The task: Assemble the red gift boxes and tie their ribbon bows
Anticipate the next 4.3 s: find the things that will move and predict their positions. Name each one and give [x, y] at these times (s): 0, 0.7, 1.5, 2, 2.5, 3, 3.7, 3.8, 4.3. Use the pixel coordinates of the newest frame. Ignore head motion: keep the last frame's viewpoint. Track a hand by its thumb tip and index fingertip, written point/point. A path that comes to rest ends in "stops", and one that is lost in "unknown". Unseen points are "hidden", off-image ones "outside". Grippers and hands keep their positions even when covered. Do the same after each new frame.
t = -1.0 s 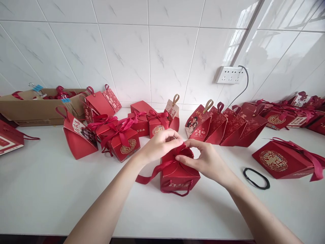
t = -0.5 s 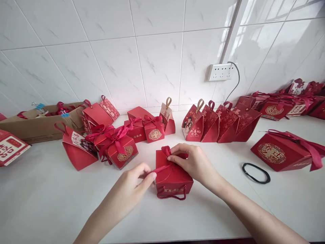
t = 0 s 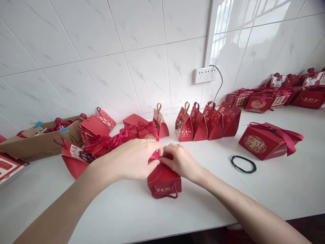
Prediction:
red gift box with ribbon bow and rope handle: [165, 177] [164, 173] [164, 171] [163, 166] [164, 165] [165, 165] [167, 167] stops
left hand: [153, 158]/[158, 159] [159, 153]/[160, 156] [158, 151]/[166, 150] [154, 151]/[157, 159] [151, 155]/[149, 166] [150, 154]/[145, 166] [164, 154]/[166, 153] [165, 154]/[167, 155] [166, 152]/[166, 158]
right hand: [162, 158]/[159, 162] [164, 153]/[164, 157] [169, 152]/[164, 154] [167, 149]/[165, 154] [172, 148]/[175, 156] [174, 149]/[175, 153] [167, 146]/[168, 150] [167, 145]/[168, 149] [170, 145]/[173, 152]

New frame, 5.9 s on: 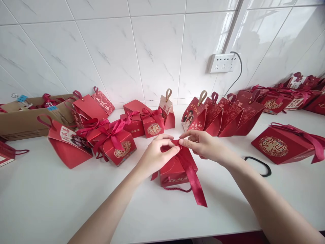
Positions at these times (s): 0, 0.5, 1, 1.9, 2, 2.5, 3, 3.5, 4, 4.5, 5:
red gift box with ribbon bow and rope handle: [178, 165] [176, 163] [173, 162] [175, 160] [174, 159] [173, 159] [175, 161] [171, 157] [170, 156] [171, 164] [173, 159]
left hand: [179, 147]/[178, 153] [165, 145]/[161, 148] [162, 140]/[151, 151] [161, 150]/[146, 162] [162, 151]/[144, 166] [176, 178]/[163, 199] [159, 148]/[154, 151] [160, 146]/[156, 151] [161, 141]/[152, 152] [163, 141]/[151, 152] [159, 139]/[149, 153]
right hand: [178, 142]/[181, 146] [181, 145]/[190, 149] [184, 146]/[191, 152] [182, 142]/[190, 149] [182, 142]/[190, 149] [179, 146]/[187, 153] [182, 139]/[191, 145] [169, 181]/[162, 179] [167, 187]/[159, 187] [179, 164]/[179, 166] [179, 142]/[189, 151]

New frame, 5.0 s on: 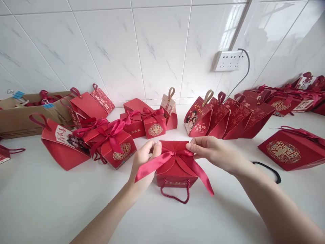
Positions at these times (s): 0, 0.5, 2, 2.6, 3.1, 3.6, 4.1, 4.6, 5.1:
red gift box with ribbon bow and rope handle: [176, 165] [175, 164] [178, 134] [174, 135] [174, 135] [165, 144] [158, 140] [154, 138] [162, 144]
left hand: [161, 142]/[150, 157] [157, 143]/[148, 156] [165, 169]/[164, 138] [160, 140]/[155, 155] [157, 151]/[154, 156] [167, 146]/[151, 123] [159, 141]/[146, 130] [154, 136]/[139, 125] [164, 144]/[146, 127]
right hand: [183, 147]/[194, 156] [185, 147]/[189, 155] [186, 151]/[192, 112] [180, 149]/[189, 114] [180, 151]/[189, 114] [176, 162]/[177, 121] [185, 157]/[177, 124] [173, 159]/[177, 165] [180, 141]/[188, 150]

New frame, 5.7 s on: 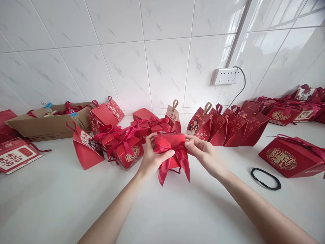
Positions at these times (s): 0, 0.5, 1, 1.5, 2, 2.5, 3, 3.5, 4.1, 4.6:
red gift box with ribbon bow and rope handle: [171, 149] [167, 147] [174, 148] [196, 124] [186, 134] [181, 139] [187, 131] [187, 133] [174, 148] [173, 149]
left hand: [173, 149]/[159, 135] [170, 146]/[159, 138] [159, 136]/[162, 134] [167, 145]/[167, 142] [169, 149]/[171, 148] [167, 155]/[169, 147] [129, 151]/[105, 143] [135, 157]/[108, 145] [138, 161]/[103, 150] [138, 161]/[104, 148]
right hand: [185, 141]/[190, 152] [186, 166]/[182, 129] [186, 168]/[182, 129] [194, 140]/[208, 112] [190, 145]/[197, 120] [186, 156]/[191, 124] [189, 149]/[199, 119] [187, 152]/[197, 120] [184, 162]/[184, 132] [184, 163]/[182, 133]

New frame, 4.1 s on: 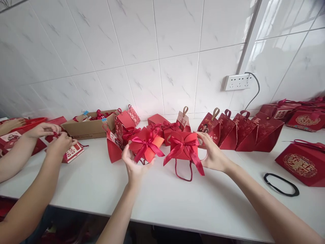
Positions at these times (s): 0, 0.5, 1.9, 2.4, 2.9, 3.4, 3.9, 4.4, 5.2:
red gift box with ribbon bow and rope handle: [184, 146] [183, 148] [184, 147] [183, 151] [164, 155] [131, 155] [128, 156] [126, 159] [120, 150]
small red gift box with bow and gold emblem: [146, 146] [147, 145] [148, 147] [107, 149] [105, 161] [102, 158] [103, 158] [102, 161] [79, 160]
left hand: [154, 156]/[129, 144] [154, 156]/[130, 143] [156, 158]/[130, 145] [123, 153]/[84, 161] [110, 177]/[83, 160] [106, 172]/[81, 161] [105, 172]/[82, 160] [101, 175]/[82, 159] [90, 163]/[56, 166]
right hand: [193, 159]/[192, 133] [193, 160]/[190, 134] [193, 159]/[191, 133] [192, 161]/[188, 138] [170, 169]/[169, 142] [137, 172]/[140, 141] [134, 173]/[136, 142] [132, 177]/[133, 144] [126, 163]/[128, 137]

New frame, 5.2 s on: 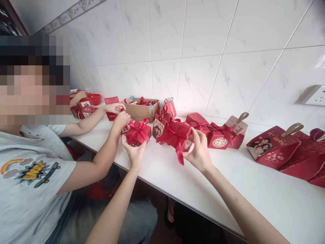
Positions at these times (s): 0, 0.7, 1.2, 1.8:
red gift box with ribbon bow and rope handle: [178, 136] [159, 141] [167, 141] [169, 140]
small red gift box with bow and gold emblem: [138, 134] [139, 134] [147, 134] [143, 130]
left hand: [147, 139]/[123, 133] [144, 140]/[127, 130] [147, 142]/[137, 128] [148, 138]/[131, 127]
right hand: [180, 149]/[190, 126] [161, 155]/[169, 132] [171, 155]/[177, 133] [167, 149]/[180, 133]

